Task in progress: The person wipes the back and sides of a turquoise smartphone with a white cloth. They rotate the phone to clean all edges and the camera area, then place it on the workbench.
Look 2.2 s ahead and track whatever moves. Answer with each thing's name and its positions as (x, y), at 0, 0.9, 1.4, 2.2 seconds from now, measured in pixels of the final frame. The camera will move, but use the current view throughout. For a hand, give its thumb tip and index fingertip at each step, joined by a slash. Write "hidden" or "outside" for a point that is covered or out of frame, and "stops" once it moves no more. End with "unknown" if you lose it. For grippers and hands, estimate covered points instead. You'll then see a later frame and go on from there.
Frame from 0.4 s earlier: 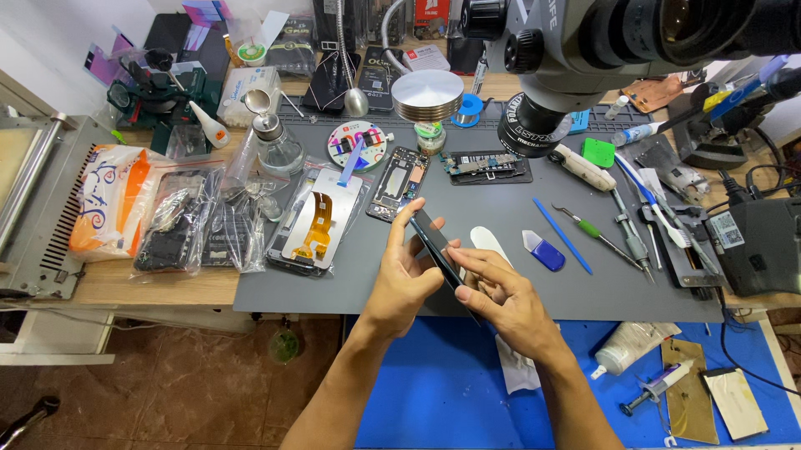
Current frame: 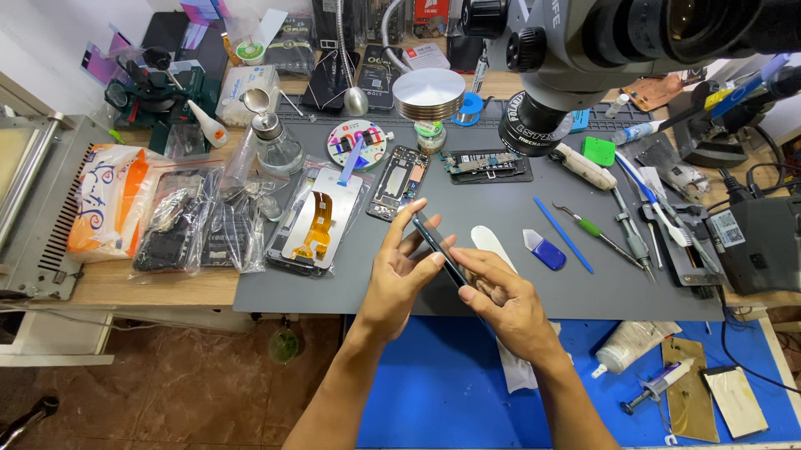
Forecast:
smartphone with black screen: (448, 266) (454, 263) (466, 267) (464, 283)
left hand: (443, 261)/(421, 201) (448, 268)/(421, 207) (445, 263)/(431, 216) (437, 276)/(426, 222)
right hand: (458, 291)/(452, 253) (461, 293)/(457, 259) (459, 274)/(468, 257) (524, 252)/(508, 252)

